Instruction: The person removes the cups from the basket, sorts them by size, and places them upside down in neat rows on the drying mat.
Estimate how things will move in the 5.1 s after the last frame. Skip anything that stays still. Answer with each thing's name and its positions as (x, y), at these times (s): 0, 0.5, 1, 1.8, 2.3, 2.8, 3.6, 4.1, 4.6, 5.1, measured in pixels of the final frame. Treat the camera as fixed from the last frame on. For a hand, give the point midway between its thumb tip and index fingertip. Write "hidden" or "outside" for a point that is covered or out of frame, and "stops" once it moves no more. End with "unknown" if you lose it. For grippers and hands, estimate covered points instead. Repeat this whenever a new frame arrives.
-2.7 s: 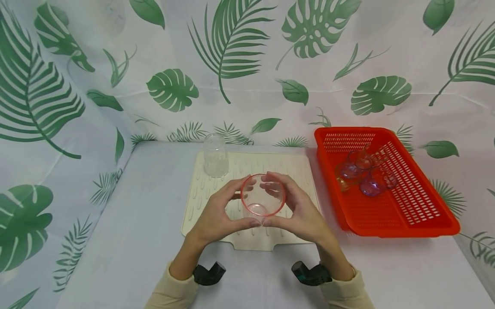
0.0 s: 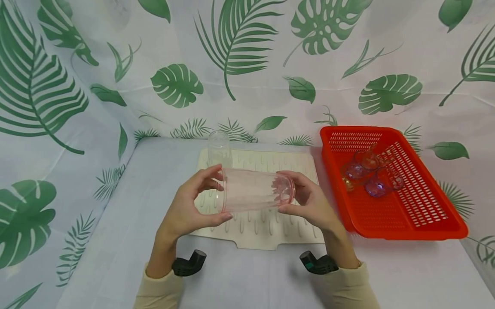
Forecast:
tall pink translucent cup: (255, 190) (266, 192) (268, 193) (267, 188) (268, 169) (265, 154) (262, 157) stops
left hand: (235, 191) (255, 204) (262, 205) (245, 207) (221, 214) (212, 218) (209, 220) (209, 220) unknown
right hand: (284, 190) (300, 179) (293, 179) (279, 175) (278, 156) (276, 143) (274, 144) (270, 145) stops

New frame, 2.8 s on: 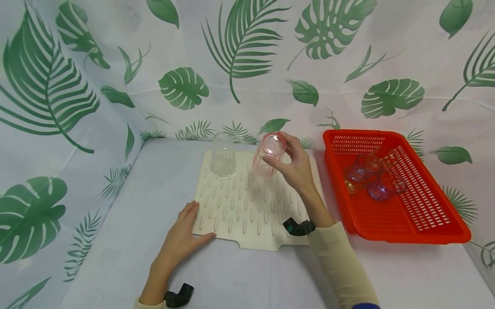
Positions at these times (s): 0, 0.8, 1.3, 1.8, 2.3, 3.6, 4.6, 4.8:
right hand: (280, 145) (277, 146) (274, 147) (273, 146) (272, 145) (285, 139) (320, 127) (329, 127)

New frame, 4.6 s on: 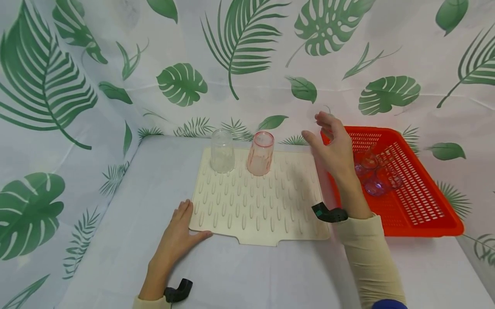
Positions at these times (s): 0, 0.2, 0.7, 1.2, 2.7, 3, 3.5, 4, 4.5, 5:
small yellow-green translucent cup: (353, 182) (353, 182) (353, 182) (353, 182) (353, 182) (353, 182) (354, 182) (356, 183) (358, 184) (363, 179)
right hand: (319, 124) (328, 123) (356, 128) (368, 147) (361, 173) (358, 173) (360, 173) (358, 176) (365, 177) (374, 173)

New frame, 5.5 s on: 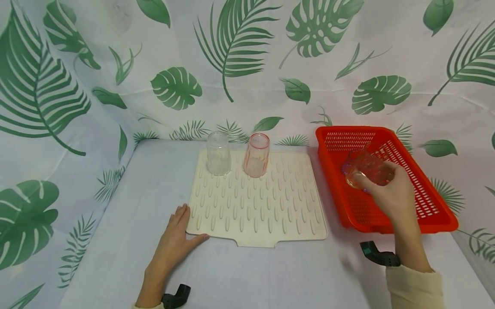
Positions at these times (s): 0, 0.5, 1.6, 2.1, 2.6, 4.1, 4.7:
small yellow-green translucent cup: (367, 173) (365, 170) (330, 170) (322, 172) (312, 174) (261, 201) (254, 208)
right hand: (377, 168) (373, 163) (342, 167) (334, 170) (324, 173) (271, 200) (264, 207)

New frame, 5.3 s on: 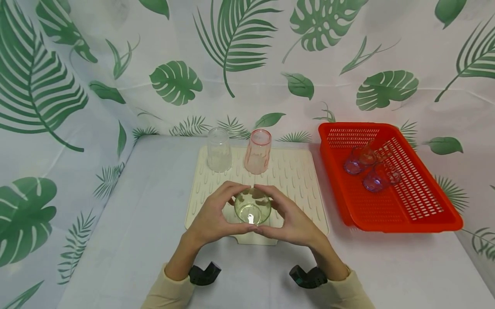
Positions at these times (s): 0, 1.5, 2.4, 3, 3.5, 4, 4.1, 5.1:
small yellow-green translucent cup: (252, 208) (262, 200) (268, 199) (264, 195) (254, 192) (240, 188) (236, 186) (220, 180)
left hand: (262, 207) (255, 205) (232, 205) (211, 212) (209, 214) stops
right hand: (262, 207) (278, 199) (283, 192) (273, 187) (262, 185) (247, 182) (244, 180) (228, 174)

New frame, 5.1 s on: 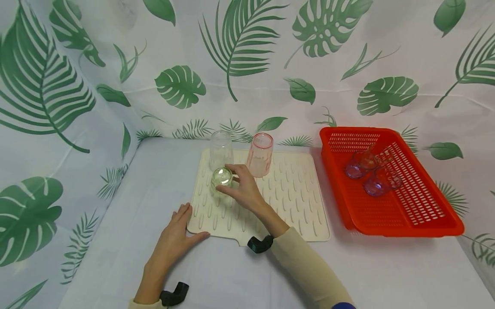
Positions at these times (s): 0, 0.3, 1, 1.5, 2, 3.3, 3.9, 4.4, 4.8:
right hand: (230, 177) (228, 176) (228, 174) (229, 174) (232, 172) (264, 151) (297, 136) (333, 128) (356, 128)

